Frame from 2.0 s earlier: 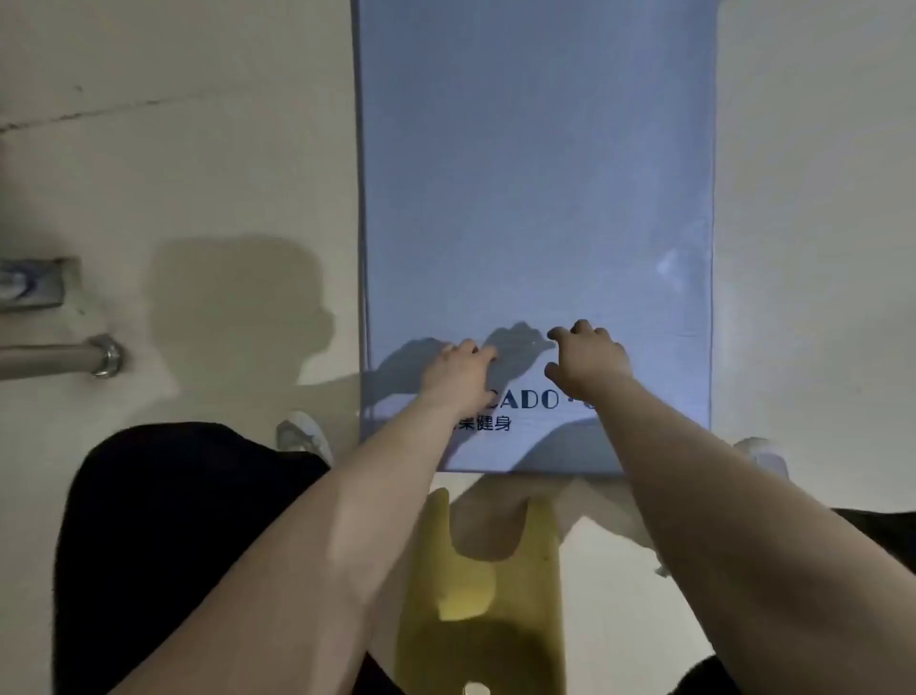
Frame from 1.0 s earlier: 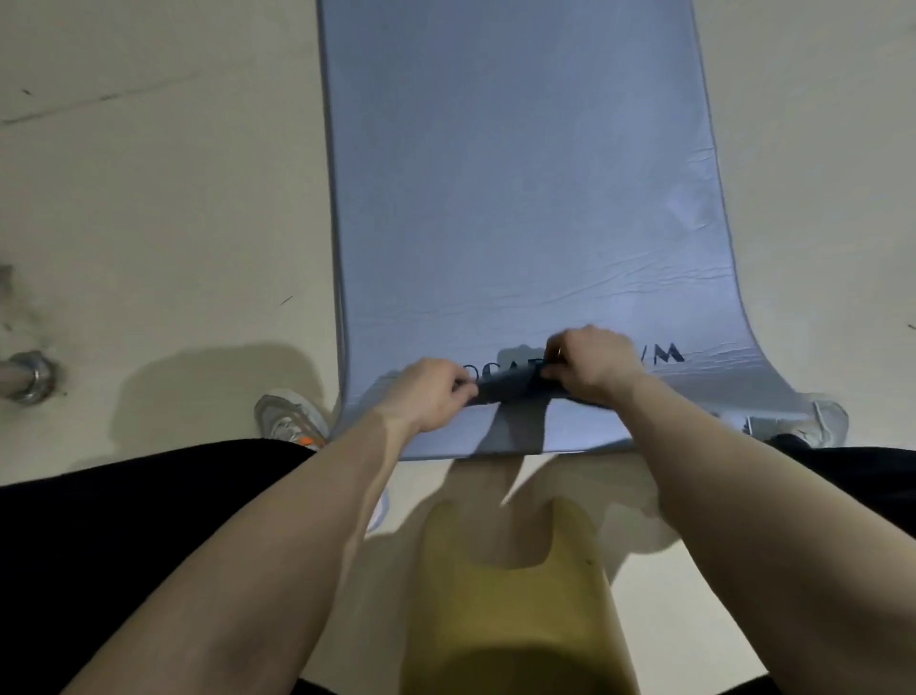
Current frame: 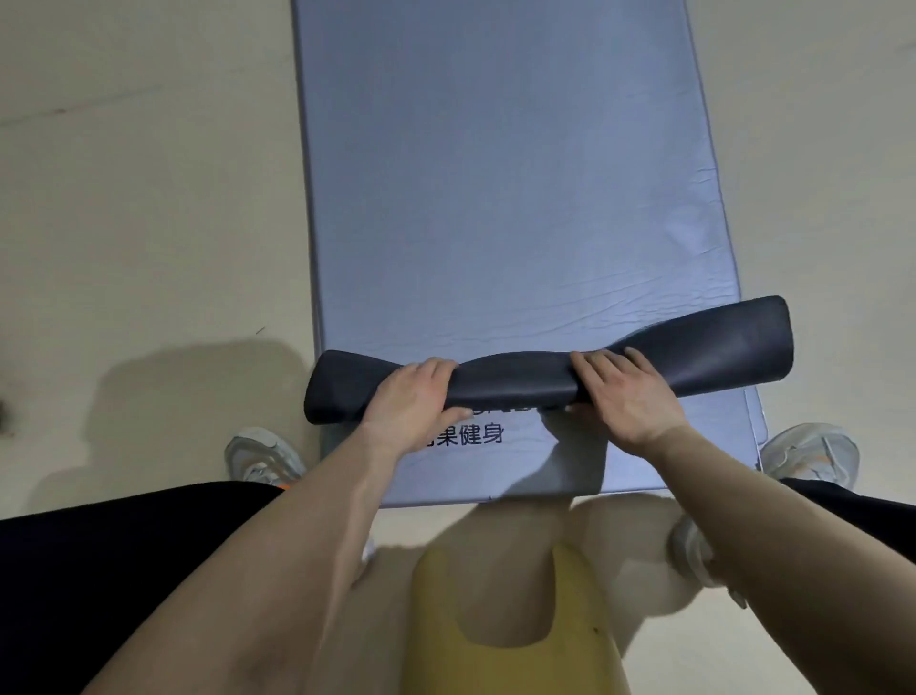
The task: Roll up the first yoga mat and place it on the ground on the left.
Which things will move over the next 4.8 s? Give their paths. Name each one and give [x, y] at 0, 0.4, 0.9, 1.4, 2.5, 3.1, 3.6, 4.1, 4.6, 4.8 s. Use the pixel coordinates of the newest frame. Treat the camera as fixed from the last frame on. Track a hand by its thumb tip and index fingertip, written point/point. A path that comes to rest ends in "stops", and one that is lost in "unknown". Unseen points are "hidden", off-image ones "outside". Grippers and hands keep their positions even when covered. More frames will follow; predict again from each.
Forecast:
blue-grey yoga mat with black underside: [512, 229] [502, 192] [509, 171] [502, 163] [497, 138] [494, 117] [498, 164] [498, 138] [502, 196] [505, 227]
left hand: [471, 407]/[452, 365] [458, 283]/[433, 282] [462, 339]/[442, 263] [446, 336]/[452, 302] [456, 321]/[465, 257] [476, 204]/[438, 143] [445, 311]/[466, 238] [457, 248]/[421, 142] [445, 271]/[448, 184] [453, 286]/[461, 215]
right hand: [579, 398]/[582, 361] [560, 276]/[584, 270] [560, 311]/[554, 248] [564, 357]/[587, 276] [568, 319]/[562, 236] [552, 266]/[556, 145] [552, 316]/[562, 215] [548, 312]/[551, 190] [552, 267]/[541, 170] [564, 347]/[559, 230]

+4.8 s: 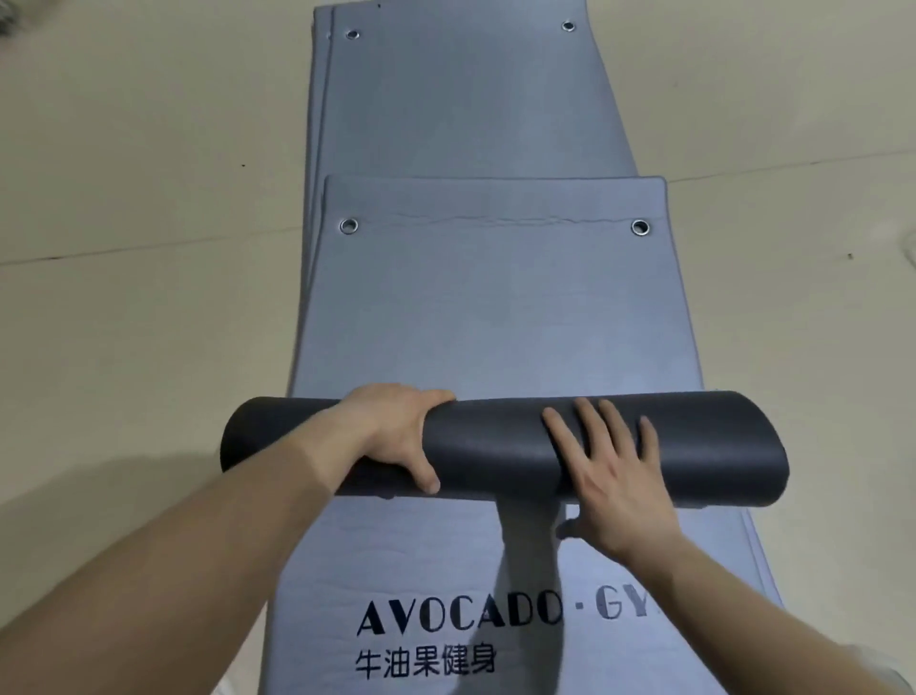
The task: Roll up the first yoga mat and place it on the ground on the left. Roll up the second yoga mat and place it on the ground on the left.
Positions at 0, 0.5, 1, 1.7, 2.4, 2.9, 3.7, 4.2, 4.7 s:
blue-grey yoga mat with black underside: [498, 408] [495, 318] [505, 418] [503, 302] [390, 519] [294, 525] outside outside outside
blue-grey yoga mat with black underside: [479, 559] [479, 559] [479, 559] [479, 559] [479, 559] [479, 559] [479, 559] [479, 559] [509, 474]
left hand: [443, 487]/[453, 398] [454, 397]/[428, 281] [438, 489]/[456, 385] [461, 366]/[440, 266] [339, 454]/[317, 477] [338, 450]/[303, 458] outside [25, 581]/[14, 548] outside/[484, 604]
right hand: [567, 554]/[556, 420] [557, 413]/[544, 314] [556, 533]/[560, 394] [537, 355]/[528, 272] [409, 518]/[451, 459] [343, 495]/[410, 443] outside [74, 633]/[116, 553] outside/[553, 599]

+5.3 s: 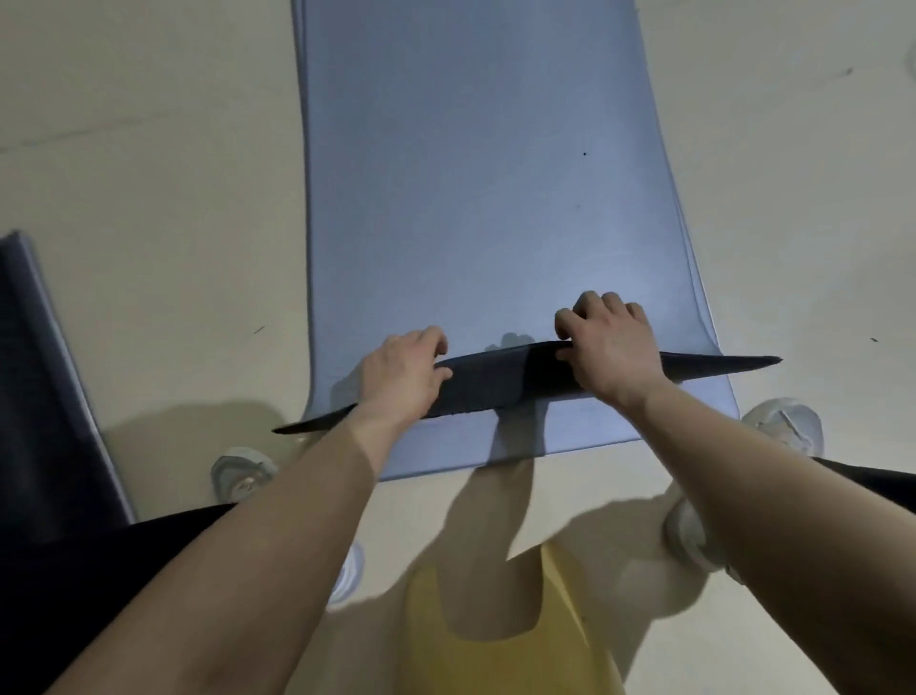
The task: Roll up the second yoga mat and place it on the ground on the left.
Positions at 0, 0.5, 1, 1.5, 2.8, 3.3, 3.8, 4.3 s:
blue-grey yoga mat with black underside: [494, 201] [494, 231] [492, 203] [492, 186] [482, 168] [482, 169] [485, 159] [495, 194]
left hand: [443, 364]/[437, 353] [459, 419]/[450, 373] [444, 297]/[424, 302] [456, 327]/[452, 267] [445, 300]/[440, 229] [448, 289]/[418, 238] [441, 276]/[436, 196] [464, 311]/[448, 253]
right hand: [568, 347]/[573, 335] [569, 388]/[559, 361] [527, 320]/[548, 286] [573, 338]/[553, 264] [545, 288]/[531, 222] [520, 295]/[526, 212] [531, 265]/[527, 193] [535, 341]/[545, 249]

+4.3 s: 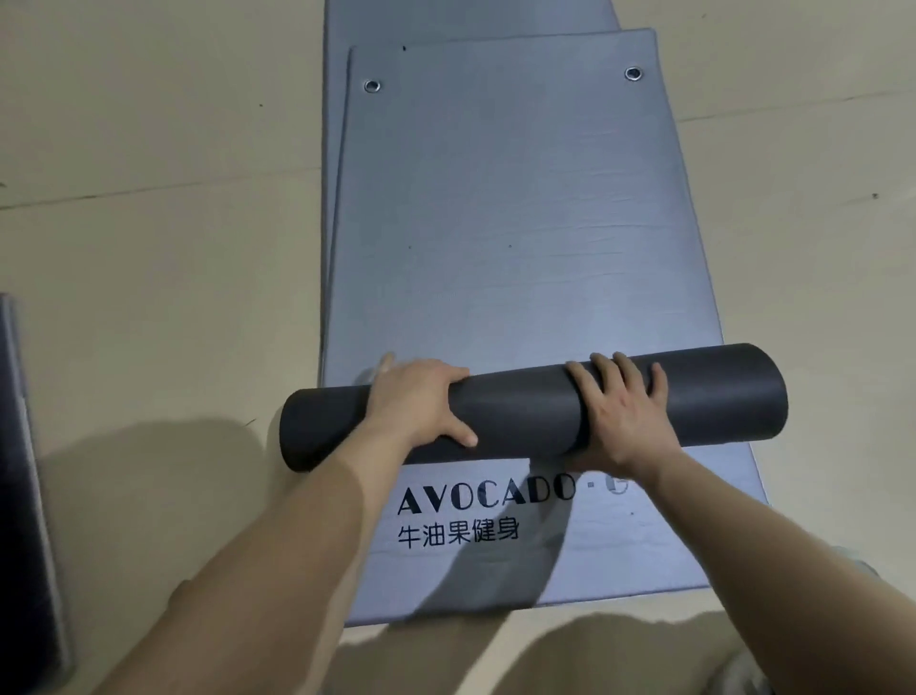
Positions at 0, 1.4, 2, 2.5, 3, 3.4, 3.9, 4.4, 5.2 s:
blue-grey yoga mat with black underside: [518, 294] [519, 323] [531, 360] [526, 352] [521, 375] [524, 394] [521, 327] [355, 383] [36, 448]
left hand: [482, 434]/[467, 361] [477, 500]/[440, 379] [465, 472]/[455, 380] [469, 463]/[445, 345] [466, 440]/[453, 344] [475, 437]/[449, 354] [473, 389]/[464, 283] [290, 370]/[288, 376] outside
right hand: [560, 470]/[573, 365] [564, 458]/[562, 338] [561, 465]/[552, 378] [549, 461]/[561, 341] [568, 432]/[550, 341] [560, 468]/[549, 338] [557, 369]/[533, 274] [297, 390]/[348, 340] outside/[36, 424]

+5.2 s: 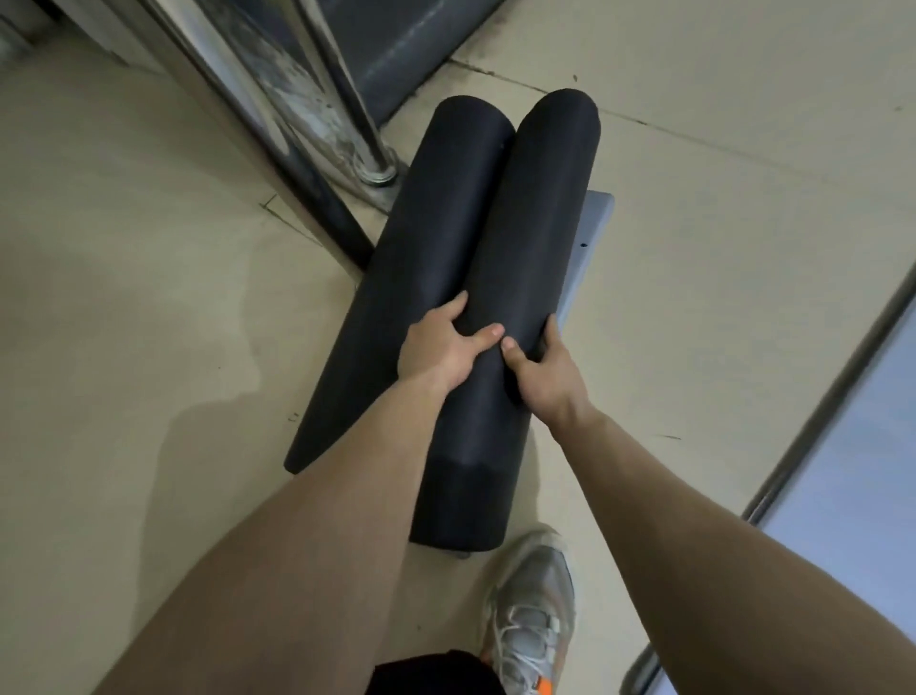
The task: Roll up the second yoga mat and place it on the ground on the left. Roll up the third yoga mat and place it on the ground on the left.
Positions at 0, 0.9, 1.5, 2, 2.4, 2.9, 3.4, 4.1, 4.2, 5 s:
blue-grey yoga mat with black underside: [852, 487] outside outside outside outside outside outside outside outside outside
left hand: [499, 321]/[460, 291] outside outside outside outside outside outside outside outside outside
right hand: [495, 331]/[538, 310] outside outside outside outside outside outside outside outside outside

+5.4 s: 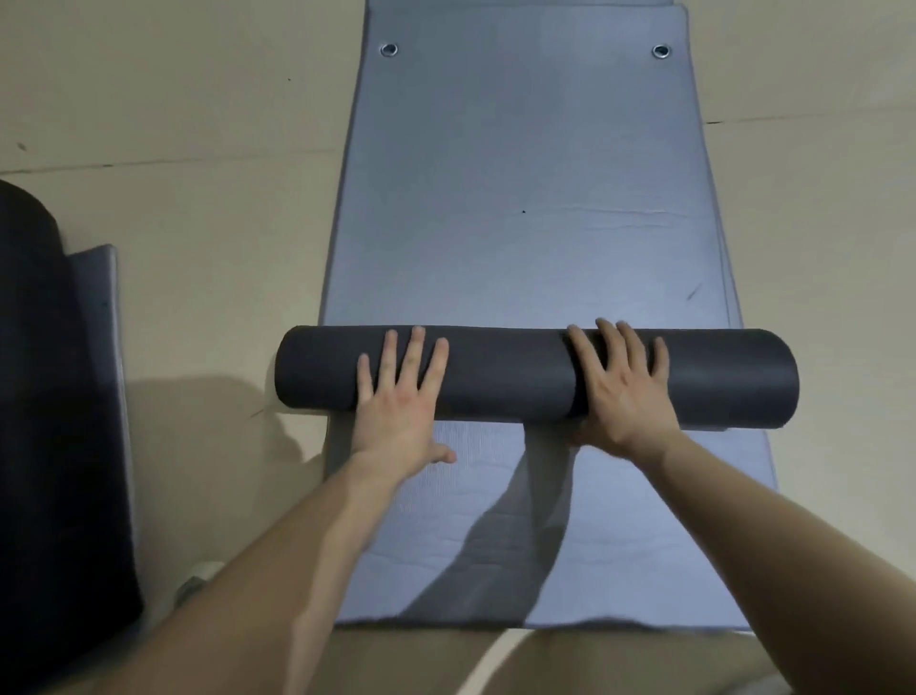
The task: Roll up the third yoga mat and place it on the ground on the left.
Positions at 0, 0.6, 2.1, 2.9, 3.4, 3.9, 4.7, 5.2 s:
blue-grey yoga mat with black underside: [530, 279] [533, 325] [525, 297] [537, 326] [534, 403] [528, 345] [378, 421] [105, 379]
left hand: [458, 449]/[434, 334] [463, 469]/[456, 394] [465, 407]/[436, 292] [470, 408]/[468, 291] [460, 456]/[467, 367] [473, 412]/[464, 300] [323, 396]/[331, 404] [65, 387]/[56, 391]
right hand: [561, 441]/[577, 324] [573, 473]/[581, 370] [577, 400]/[574, 284] [583, 409]/[581, 291] [575, 482]/[576, 349] [562, 405]/[561, 303] [340, 430]/[383, 388] [69, 386]/[152, 344]

